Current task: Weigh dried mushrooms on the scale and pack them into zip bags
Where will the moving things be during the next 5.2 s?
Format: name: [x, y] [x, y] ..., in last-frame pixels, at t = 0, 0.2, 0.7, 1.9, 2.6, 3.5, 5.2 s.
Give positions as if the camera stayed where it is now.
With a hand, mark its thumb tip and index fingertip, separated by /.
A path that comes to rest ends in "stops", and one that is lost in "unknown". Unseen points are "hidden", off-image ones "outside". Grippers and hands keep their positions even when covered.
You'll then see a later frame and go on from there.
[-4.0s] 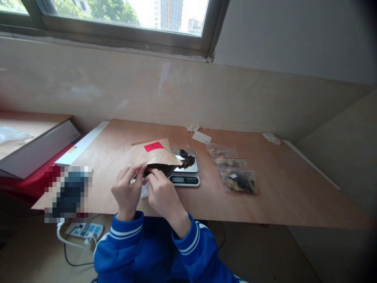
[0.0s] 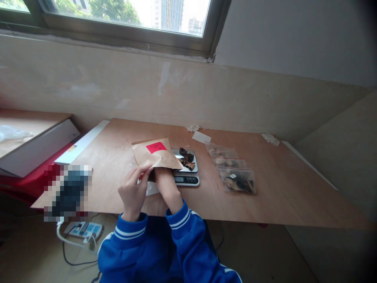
brown paper pouch with red label: [156, 155] [156, 155] [156, 155] [145, 136] [145, 132] [150, 135] [155, 155]
left hand: [151, 170]/[151, 166] [152, 170]/[152, 167] [151, 168]/[151, 165] [119, 127]/[124, 123] [141, 149]/[134, 144] [134, 125]/[136, 128] [149, 172]/[149, 172]

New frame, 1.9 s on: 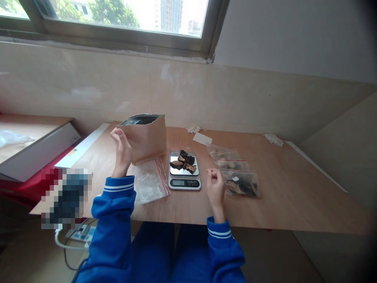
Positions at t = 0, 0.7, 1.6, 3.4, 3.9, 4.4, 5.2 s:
brown paper pouch with red label: [144, 139] [144, 135] [149, 139] [154, 160] [155, 160] [155, 159] [149, 143]
left hand: [117, 131]/[122, 127] [140, 152]/[133, 148] [132, 129]/[135, 131] [148, 177]/[148, 176] [150, 178]/[151, 177] [148, 176]/[148, 175] [124, 130]/[129, 132]
right hand: [210, 170]/[208, 176] [215, 177]/[216, 186] [203, 177]/[202, 182] [143, 169]/[140, 164] unknown

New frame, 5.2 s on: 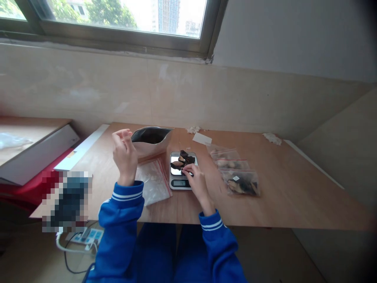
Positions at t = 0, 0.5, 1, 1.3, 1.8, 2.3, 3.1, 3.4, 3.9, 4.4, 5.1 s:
brown paper pouch with red label: [150, 144] [145, 137] stops
clear zip bag with red seal: [154, 182] [154, 182] [154, 182] [155, 181] [177, 155] [177, 157] [166, 165] [165, 165] [166, 167] [169, 166] [168, 163]
handful of dried mushrooms: [184, 162] [184, 162] [184, 162] [184, 162] [184, 162] [184, 162] [184, 162] [183, 162] [187, 163] [187, 152] [167, 157]
left hand: [125, 131]/[129, 133] [126, 132]/[124, 133] [165, 174]/[159, 181] [162, 176]/[161, 182] [178, 167]/[175, 175] [160, 155]/[156, 165] [161, 159]/[158, 167] [160, 160]/[157, 168] [161, 161]/[157, 169] [165, 161]/[162, 168] [161, 156]/[163, 167]
right hand: [184, 169]/[185, 170] [199, 170]/[195, 169] [208, 182]/[201, 181] [205, 182]/[199, 182] [180, 168]/[179, 169] [195, 156]/[195, 162] [179, 168]/[190, 152] [184, 166]/[187, 157] [185, 165]/[185, 162] [189, 146]/[186, 148] [181, 147]/[177, 148]

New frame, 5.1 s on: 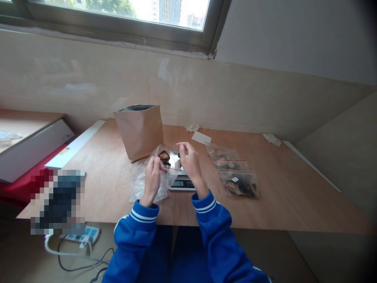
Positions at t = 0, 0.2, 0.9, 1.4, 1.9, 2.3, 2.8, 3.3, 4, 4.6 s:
clear zip bag with red seal: [166, 164] [159, 159] [162, 163] [165, 164] [166, 164] [162, 163] [162, 163] [165, 164] [170, 175] [185, 185]
handful of dried mushrooms: [164, 158] [159, 157] [164, 162] [166, 161] [166, 164] [162, 162] [162, 162] [165, 163] [170, 178] [189, 193]
brown dried mushroom slice: [178, 164] [178, 164] [182, 160] [184, 148] hidden hidden hidden hidden hidden hidden
left hand: [159, 156]/[160, 167] [152, 156]/[152, 165] [153, 159]/[157, 154] [159, 158]/[160, 151] [157, 158]/[158, 151] [153, 159]/[156, 151] [152, 158]/[156, 154] [155, 159]/[158, 154] [153, 171]/[154, 162] [164, 172]/[168, 168]
right hand: [180, 147]/[176, 147] [175, 160]/[177, 152] [179, 162]/[181, 161] [185, 141]/[183, 148] [186, 138]/[180, 145] [186, 148]/[180, 150] [185, 144]/[182, 141] [171, 146]/[168, 143] [181, 176]/[174, 173] [209, 174]/[195, 168]

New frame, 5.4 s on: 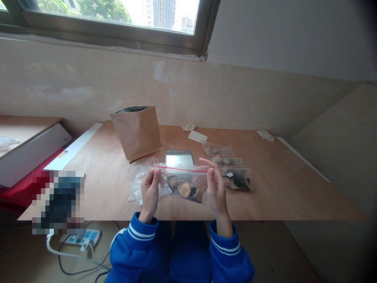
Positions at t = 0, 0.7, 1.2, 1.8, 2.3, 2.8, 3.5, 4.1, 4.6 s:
clear zip bag with red seal: [182, 183] [180, 191] [180, 193] [181, 193] [179, 190] [172, 182] [175, 181] [183, 182] [184, 180]
handful of dried mushrooms: [185, 189] [183, 192] [182, 191] [186, 193] [182, 191] [174, 185] [177, 186] [188, 184] [187, 182]
left hand: [158, 170]/[165, 174] [162, 194]/[172, 188] [164, 194]/[174, 187] [166, 197]/[175, 190] [162, 186]/[169, 180] [150, 175]/[155, 172] [151, 173]/[155, 171] [161, 172]/[165, 173] [164, 174]/[168, 174]
right hand: [210, 168]/[199, 163] [189, 185]/[183, 187] [183, 184]/[184, 187] [180, 196]/[182, 197] [187, 184]/[188, 185] [191, 132]/[191, 131] [196, 163]/[185, 167] [202, 168]/[196, 170] [203, 169]/[195, 173]

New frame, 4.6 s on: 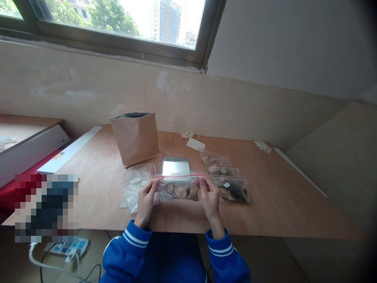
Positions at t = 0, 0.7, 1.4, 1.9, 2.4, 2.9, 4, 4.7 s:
clear zip bag with red seal: [180, 189] [178, 194] [178, 195] [178, 195] [174, 198] [174, 197] [173, 197] [172, 199]
handful of dried mushrooms: [183, 191] [180, 196] [179, 198] [179, 198] [176, 200] stops
left hand: [159, 181]/[164, 181] [160, 182]/[161, 184] [162, 184]/[163, 185] [163, 185]/[162, 184] [163, 189]/[165, 189] stops
right hand: [198, 178]/[191, 182] [197, 185]/[195, 187] [194, 185]/[193, 186] [197, 186]/[197, 181] [168, 188]/[168, 189] [168, 186]/[171, 188] [174, 189]/[174, 192] [176, 188]/[174, 192]

